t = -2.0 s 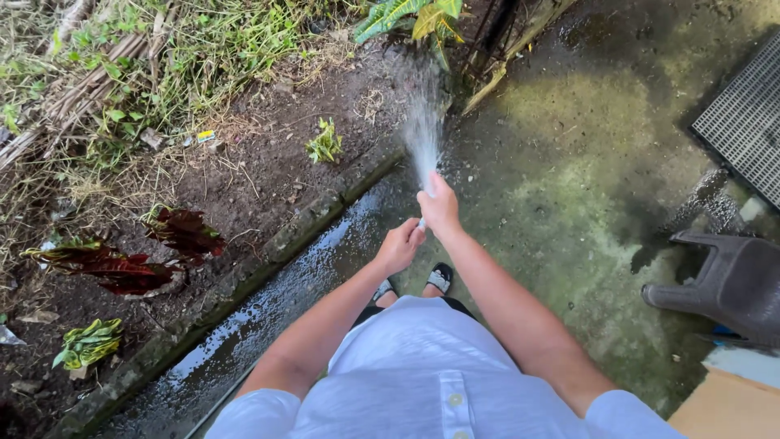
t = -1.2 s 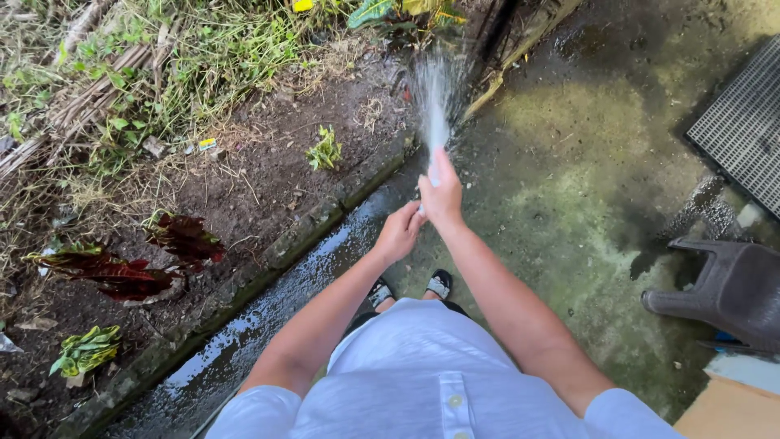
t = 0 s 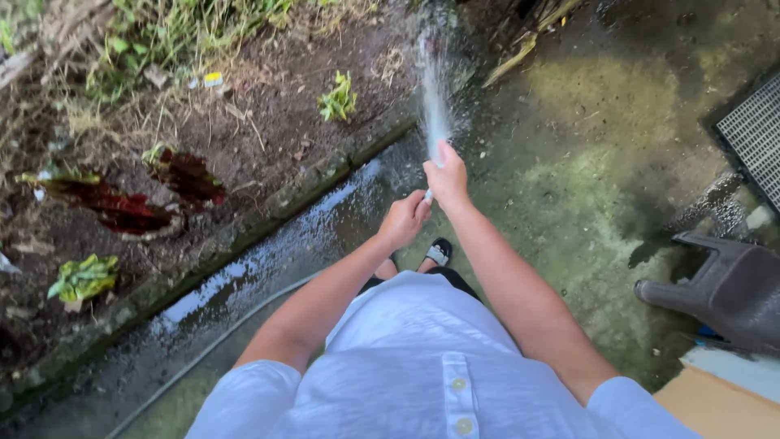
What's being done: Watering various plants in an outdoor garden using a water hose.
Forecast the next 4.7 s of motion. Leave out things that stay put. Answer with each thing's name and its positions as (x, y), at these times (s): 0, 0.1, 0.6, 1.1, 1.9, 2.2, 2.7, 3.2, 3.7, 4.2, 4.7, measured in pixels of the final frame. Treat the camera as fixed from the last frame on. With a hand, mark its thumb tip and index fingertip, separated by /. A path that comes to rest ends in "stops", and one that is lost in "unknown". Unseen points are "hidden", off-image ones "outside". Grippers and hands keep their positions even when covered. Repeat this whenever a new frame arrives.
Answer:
grey garden hose with white nozzle: (429, 195) (428, 203) (421, 247) (455, 259) (470, 265) (468, 265) (479, 264) (486, 263) (502, 261) (487, 271) (437, 297)
left hand: (427, 199)/(429, 198) (426, 209)/(425, 210) (422, 256)/(418, 255) (454, 270)/(448, 268) (468, 275)/(461, 274) (466, 277)/(461, 274) (476, 275)/(470, 272) (484, 273)/(477, 271) (499, 270)/(493, 268) (485, 282)/(477, 280) (439, 311)/(434, 311)
right hand: (431, 162)/(442, 139) (428, 173)/(435, 155) (413, 220)/(415, 200) (454, 246)/(454, 247) (472, 252)/(469, 254) (469, 253)/(466, 255) (482, 253)/(479, 255) (490, 252)/(486, 253) (508, 249)/(504, 249) (489, 258)/(487, 259) (433, 283)/(433, 287)

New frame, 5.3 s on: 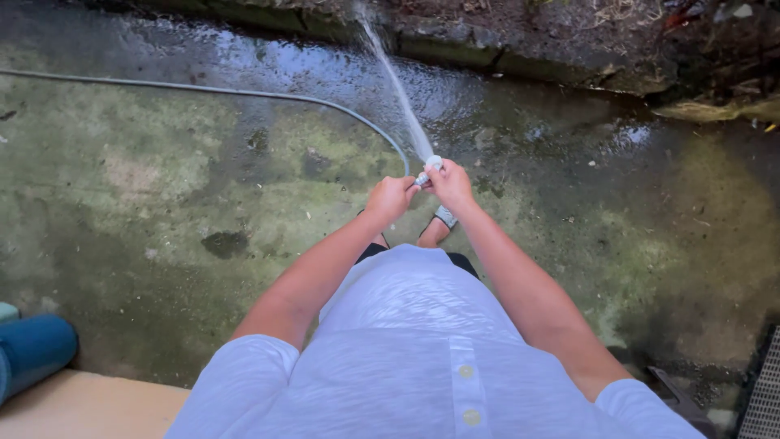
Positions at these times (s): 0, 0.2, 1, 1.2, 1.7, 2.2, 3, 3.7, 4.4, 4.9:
grey garden hose with white nozzle: (423, 178) (401, 177) (333, 172) (343, 169) (478, 198) (657, 259) outside outside outside outside
left hand: (418, 187)/(413, 186) (396, 186)/(394, 184) (331, 186)/(328, 183) (340, 181)/(336, 178) (471, 206)/(467, 202) (648, 265)/(651, 256) outside outside outside outside
right hand: (427, 164)/(425, 168) (405, 162)/(404, 165) (336, 157)/(336, 157) (345, 154)/(345, 151) (492, 184)/(492, 182) (716, 238)/(737, 226) outside outside outside outside

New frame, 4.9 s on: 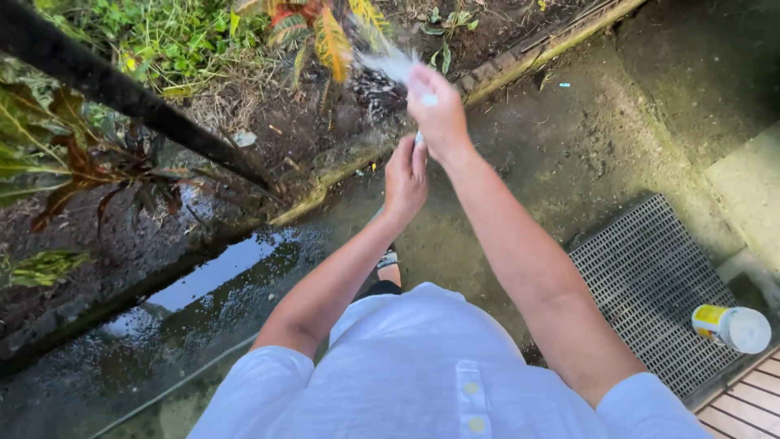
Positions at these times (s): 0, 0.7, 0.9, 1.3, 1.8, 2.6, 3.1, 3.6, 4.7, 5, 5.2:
grey garden hose with white nozzle: (419, 138) (442, 121) (476, 134) (620, 62) (578, 110) (539, 125) (519, 136) (517, 133) (664, 20) outside outside
left hand: (421, 145)/(422, 138) (445, 122)/(444, 121) (478, 133)/(475, 136) (627, 67)/(623, 64) (584, 110)/(576, 115) (543, 128)/(541, 129) (523, 136)/(524, 137) (519, 136)/(520, 139) (652, 45)/(645, 46) outside outside
right hand: (410, 99)/(414, 68) (427, 85)/(427, 61) (468, 97)/(470, 78) (628, 16)/outside (576, 86)/(580, 59) (541, 103)/(552, 72) (520, 111)/(528, 85) (521, 107)/(527, 82) outside outside outside

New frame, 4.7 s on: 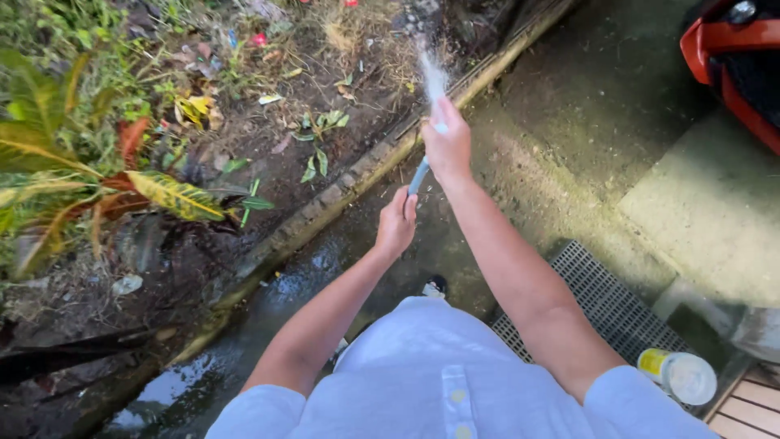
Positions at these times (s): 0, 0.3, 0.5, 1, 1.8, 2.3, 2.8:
grey garden hose with white nozzle: (419, 174) (484, 59) outside (482, 83) (495, 70) (604, 13) outside
left hand: (416, 198)/(416, 195) (478, 81)/(475, 76) outside (478, 105)/(476, 105) (492, 92)/(489, 99) (595, 36)/(589, 44) outside
right hand: (428, 125)/(442, 95) outside outside (491, 35)/outside (501, 29)/(504, 8) outside outside

